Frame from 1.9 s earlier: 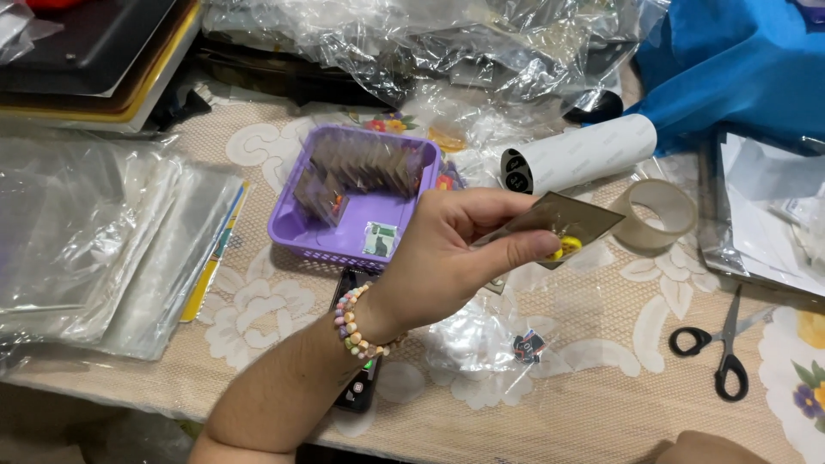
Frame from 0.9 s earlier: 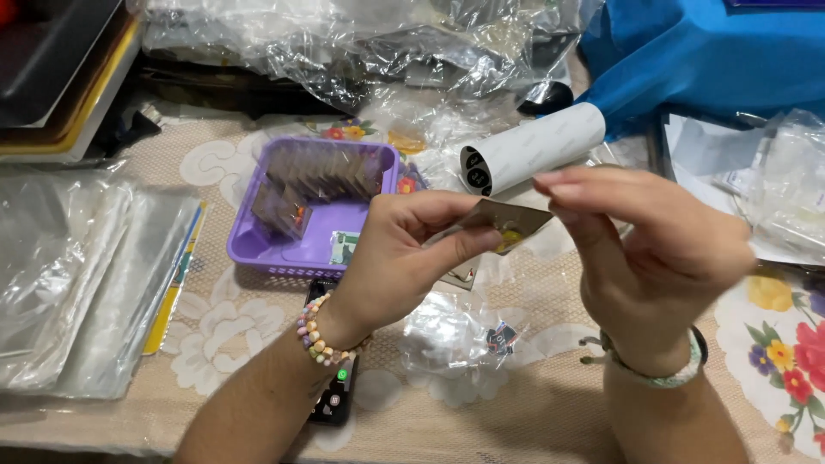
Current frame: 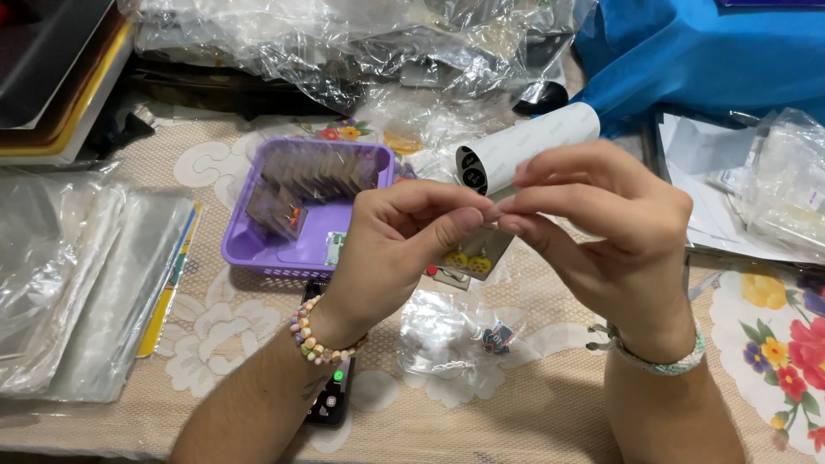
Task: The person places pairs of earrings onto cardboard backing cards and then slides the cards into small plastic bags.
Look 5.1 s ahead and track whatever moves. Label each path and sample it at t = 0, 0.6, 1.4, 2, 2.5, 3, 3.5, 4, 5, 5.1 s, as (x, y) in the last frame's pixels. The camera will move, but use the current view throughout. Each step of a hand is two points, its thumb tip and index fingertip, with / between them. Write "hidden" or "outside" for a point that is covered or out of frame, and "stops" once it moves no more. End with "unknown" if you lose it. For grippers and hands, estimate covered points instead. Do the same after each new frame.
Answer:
bagged cardboard card with yellow earrings: (474, 249) (450, 236) (297, 211) stops
small clear plastic bag: hidden hidden hidden hidden hidden hidden (436, 326) (437, 323) (463, 279) (466, 282)
left hand: (480, 219)/(486, 201) (417, 214)/(427, 212) (273, 212)/(272, 186) (291, 187)/(262, 179) (449, 218)/(455, 182) (443, 226)/(441, 192) (455, 246)/(452, 206) (458, 287)/(463, 227) (463, 296)/(460, 261) (465, 281)/(469, 252)
right hand: (503, 219)/(509, 205) (473, 228)/(477, 187) (491, 245)/(486, 205) (464, 263)/(459, 224) (444, 264)/(455, 244) (437, 268)/(451, 237) (450, 328)/(455, 311) (441, 334)/(456, 311) (481, 285)/(499, 250) (482, 290)/(510, 253)

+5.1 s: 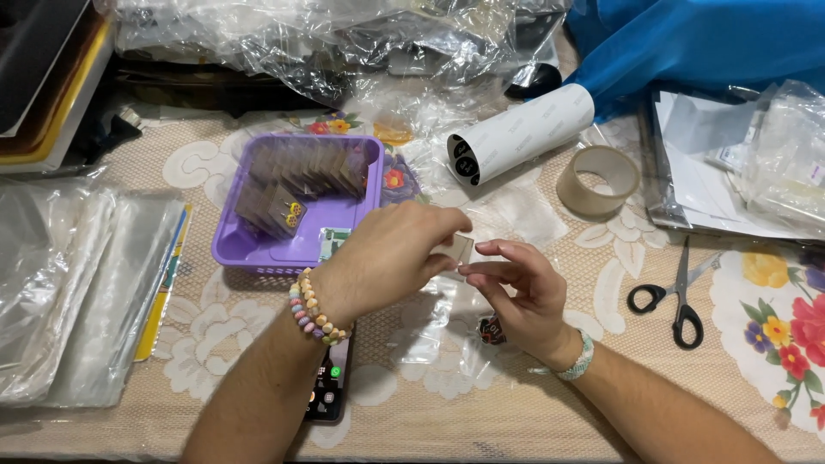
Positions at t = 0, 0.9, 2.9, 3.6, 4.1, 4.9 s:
cardboard card with red earrings: (459, 247) (459, 247) (459, 247) (430, 256) (443, 208) (485, 206)
small clear plastic bag: (456, 271) (462, 266) (419, 179) (419, 181) (416, 177) (451, 220)
left hand: (455, 270)/(457, 241) (450, 268)/(458, 260) (403, 166)/(413, 165) (407, 174)/(415, 174) (399, 165)/(416, 154) (430, 199)/(428, 193)
right hand: (473, 278)/(500, 239) (464, 267)/(458, 260) (447, 207)/(446, 231) (420, 235)/(433, 229) (458, 196)/(450, 185) (573, 210)/(593, 182)

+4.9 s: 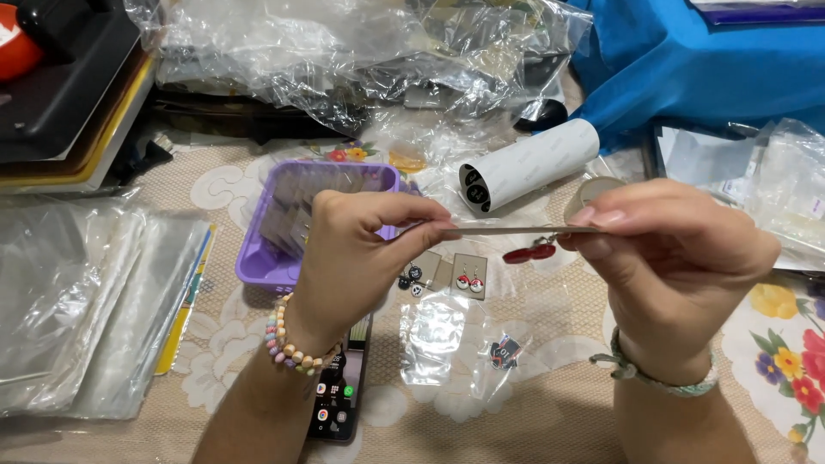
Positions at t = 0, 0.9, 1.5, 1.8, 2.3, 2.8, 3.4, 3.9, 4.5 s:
cardboard card with red earrings: (522, 233) (506, 233) (504, 223) (504, 222) (501, 223) (491, 224) (511, 305) (511, 304) (501, 297)
small clear plastic bag: (474, 245) (478, 250) (485, 245) (494, 237) (498, 231) (489, 232) (505, 307) (508, 305) (502, 297)
left hand: (456, 225)/(453, 220) (464, 250)/(465, 239) (491, 268)/(466, 213) (488, 262)/(477, 175) (493, 265)/(482, 157) (487, 246)/(463, 143) (489, 376)/(534, 256) (493, 349)/(522, 252) (496, 342)/(520, 248)
right hand: (587, 238)/(605, 213) (554, 229)/(575, 213) (533, 209)/(539, 193) (530, 202)/(537, 192) (520, 200)/(524, 189) (508, 241)/(516, 209) (568, 291)/(558, 299) (559, 291)/(566, 293) (539, 292)/(534, 288)

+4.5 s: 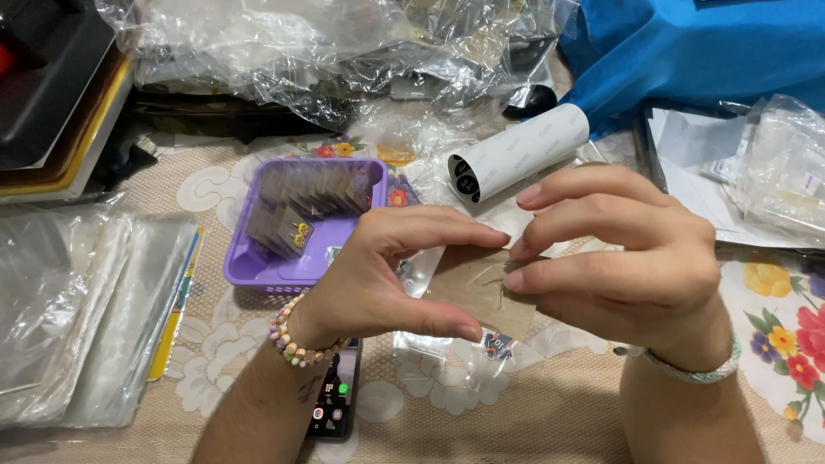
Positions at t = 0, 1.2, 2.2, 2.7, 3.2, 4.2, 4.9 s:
cardboard card with red earrings: (483, 291) (485, 239) (472, 243) (340, 200) (302, 235) stops
small clear plastic bag: (483, 291) (485, 239) (475, 233) (335, 194) (302, 230) stops
left hand: (479, 337)/(501, 240) (479, 268)/(488, 218) (457, 226)/(461, 211) (311, 192)/(314, 181) (301, 212)/(301, 204) (293, 237)/(285, 216) (362, 339)/(292, 281)
right hand: (520, 285)/(516, 281) (509, 244)/(512, 222) (508, 215)/(517, 189) (505, 211)/(511, 177) (501, 226)/(501, 203) (472, 291)/(459, 232) (474, 299)/(459, 238)

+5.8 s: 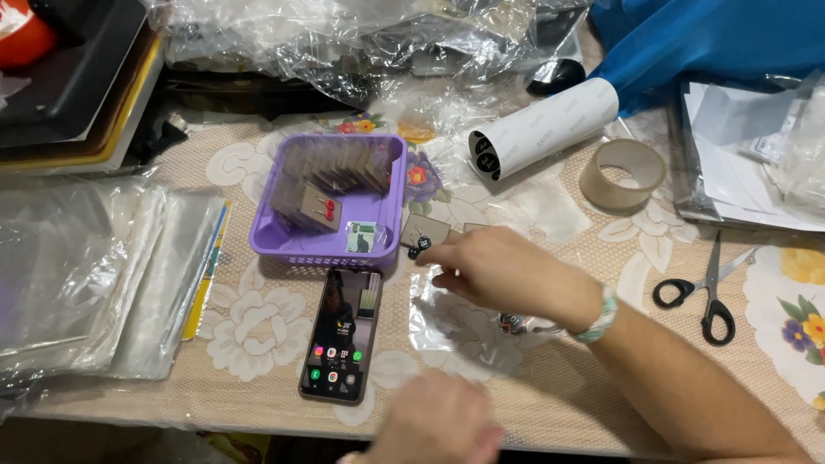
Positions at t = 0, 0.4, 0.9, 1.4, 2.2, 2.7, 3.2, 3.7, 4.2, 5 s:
black smartphone: (342, 333) (342, 333) (342, 333) (342, 333) (342, 333) (342, 333) (342, 333) (342, 333) (354, 316) (234, 311)
small clear plastic bag: (436, 316) (436, 316) (436, 316) (440, 297) (461, 254) (457, 221) (421, 190) (430, 205) (530, 249) (522, 242)
left hand: (479, 415)/(458, 401) (564, 460)/(562, 457) (568, 434)/(554, 432) (523, 370)/(507, 346) (459, 265)/(441, 225) (453, 227)/(436, 227) (418, 193)/(420, 186) (426, 208)/(430, 200) (418, 327)/(359, 271) (267, 318)/(195, 290)
right hand: (439, 286)/(418, 267) (393, 294)/(382, 284) (466, 288)/(464, 271) (453, 299)/(459, 278) (477, 253)/(482, 230) (460, 230)/(481, 190) (362, 430)/(340, 379) (410, 287)/(438, 256) (503, 249)/(514, 211) (510, 242)/(515, 215)

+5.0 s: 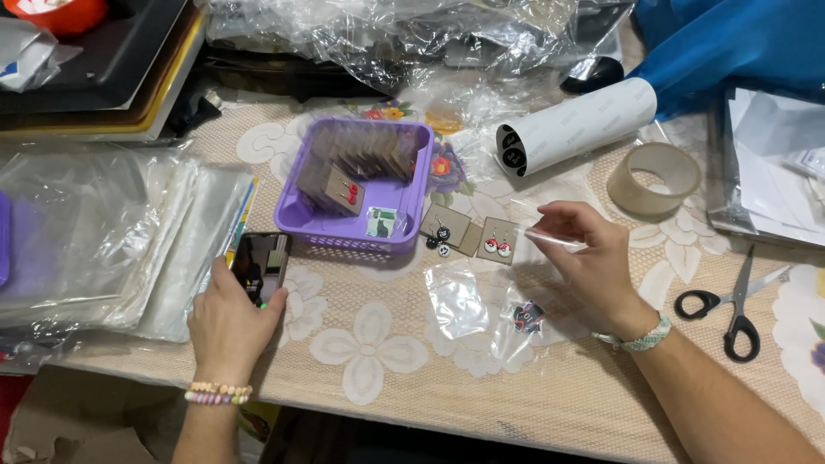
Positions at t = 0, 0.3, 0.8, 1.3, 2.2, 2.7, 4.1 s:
black smartphone: (255, 284) (273, 264) (259, 268) stops
small clear plastic bag: (544, 236) (532, 248) (507, 250) (489, 235) (486, 210) (485, 219) (498, 230)
cardboard card with red-and-white ball earrings: (498, 241) (498, 241) (498, 241) (498, 241) (496, 239) (521, 221) (506, 191)
left hand: (286, 294)/(220, 260) (318, 260)/(261, 219) (518, 303)/(533, 231) (480, 213)/(481, 205) (466, 204)/(470, 192) (474, 209)/(477, 204) (490, 218)/(488, 211)
right hand: (531, 237)/(539, 209) (516, 244)/(523, 221) (500, 256)/(504, 259) (498, 262)/(496, 261) (499, 246)/(512, 220) (535, 213)/(527, 199) (540, 180)/(549, 163)

